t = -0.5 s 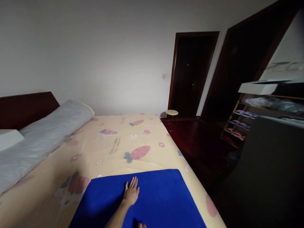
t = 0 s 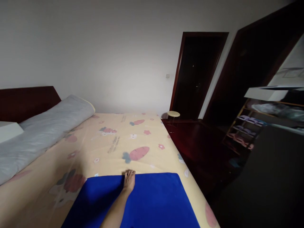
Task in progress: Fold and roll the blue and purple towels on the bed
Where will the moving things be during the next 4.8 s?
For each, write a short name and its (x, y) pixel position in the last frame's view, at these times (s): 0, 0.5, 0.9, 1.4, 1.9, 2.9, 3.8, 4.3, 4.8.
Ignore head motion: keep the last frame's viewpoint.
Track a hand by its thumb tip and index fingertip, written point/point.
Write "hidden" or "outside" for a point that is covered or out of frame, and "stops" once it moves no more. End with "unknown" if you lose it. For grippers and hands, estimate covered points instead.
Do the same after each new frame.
blue towel: (135, 206) (137, 202) (124, 204) (110, 214) outside outside (104, 219) (105, 213) (112, 212)
left hand: (134, 177)/(137, 174) (133, 169)/(132, 171) (107, 155)/(106, 156) (85, 157)/(87, 156) (74, 165)/(78, 163) (74, 173)/(76, 167) (76, 172)/(76, 170) (73, 175)/(74, 171) (75, 176)/(74, 173)

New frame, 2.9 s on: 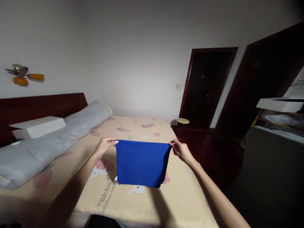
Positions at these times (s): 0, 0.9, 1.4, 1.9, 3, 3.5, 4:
blue towel: (142, 163) (138, 163) (137, 163) (139, 165) (144, 180) (144, 182) (144, 185)
left hand: (120, 142)/(118, 141) (119, 143)/(117, 144) (117, 145)/(115, 144) (117, 146)/(114, 146) (120, 200)/(123, 202) unknown
right hand: (170, 143)/(170, 146) (163, 146)/(165, 149) (161, 149)/(164, 153) (164, 147)/(167, 153) (170, 204)/(168, 205) unknown

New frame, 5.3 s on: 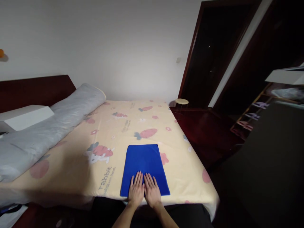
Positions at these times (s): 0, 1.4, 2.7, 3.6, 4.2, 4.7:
left hand: (142, 186)/(144, 175) (141, 181)/(141, 170) (137, 170)/(138, 161) (137, 164)/(137, 157) (139, 158)/(140, 152) (134, 154)/(131, 148)
right hand: (145, 187)/(143, 177) (145, 181)/(143, 172) (143, 171)/(141, 163) (143, 163)/(143, 156) (141, 161)/(139, 154) (153, 153)/(155, 148)

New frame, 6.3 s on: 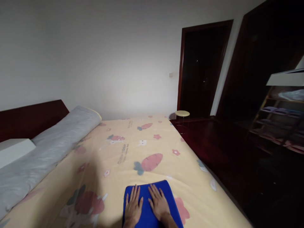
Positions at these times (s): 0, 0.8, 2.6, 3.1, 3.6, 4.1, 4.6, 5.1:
blue towel: (149, 208) (149, 208) (149, 208) (149, 208) (149, 208) (153, 215) stops
left hand: (141, 199)/(140, 188) (146, 216)/(145, 202) unknown
right hand: (150, 199)/(149, 188) (152, 217)/(150, 202) unknown

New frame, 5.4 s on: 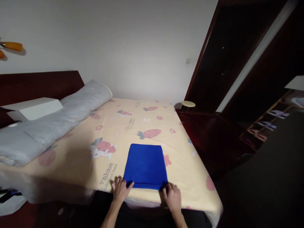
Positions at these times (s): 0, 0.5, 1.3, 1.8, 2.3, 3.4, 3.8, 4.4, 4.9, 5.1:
left hand: (130, 183)/(126, 185) (135, 187)/(136, 180) (131, 183)/(130, 186) (122, 191)/(128, 187) (121, 188)/(126, 185) (128, 182)/(132, 177) (132, 184)/(137, 179) (130, 182)/(135, 177) (136, 181)/(141, 177) (131, 181)/(135, 175)
right hand: (165, 187)/(165, 188) (162, 186)/(163, 184) (161, 187)/(161, 188) (169, 194)/(163, 189) (170, 195)/(164, 189) (160, 186)/(157, 182) (156, 185)/(153, 181) (158, 186)/(155, 178) (154, 185)/(151, 176) (159, 187)/(156, 177)

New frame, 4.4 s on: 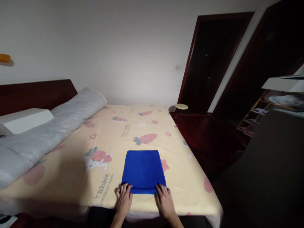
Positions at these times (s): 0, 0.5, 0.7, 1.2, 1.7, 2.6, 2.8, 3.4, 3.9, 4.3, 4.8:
left hand: (128, 193)/(133, 186) (135, 190)/(139, 185) (129, 191)/(133, 184) (131, 190)/(134, 180) (135, 190)/(141, 181) (130, 187)/(131, 177) (133, 187)/(138, 177) (128, 187)/(131, 179) (123, 197)/(129, 189) (124, 188)/(128, 186) (132, 184)/(136, 179)
right hand: (158, 193)/(154, 185) (153, 193)/(149, 184) (158, 194)/(155, 184) (154, 190)/(152, 181) (146, 192)/(143, 182) (155, 189)/(154, 180) (151, 191)/(147, 180) (160, 186)/(158, 178) (164, 195)/(161, 189) (164, 188)/(161, 187) (157, 185)/(153, 181)

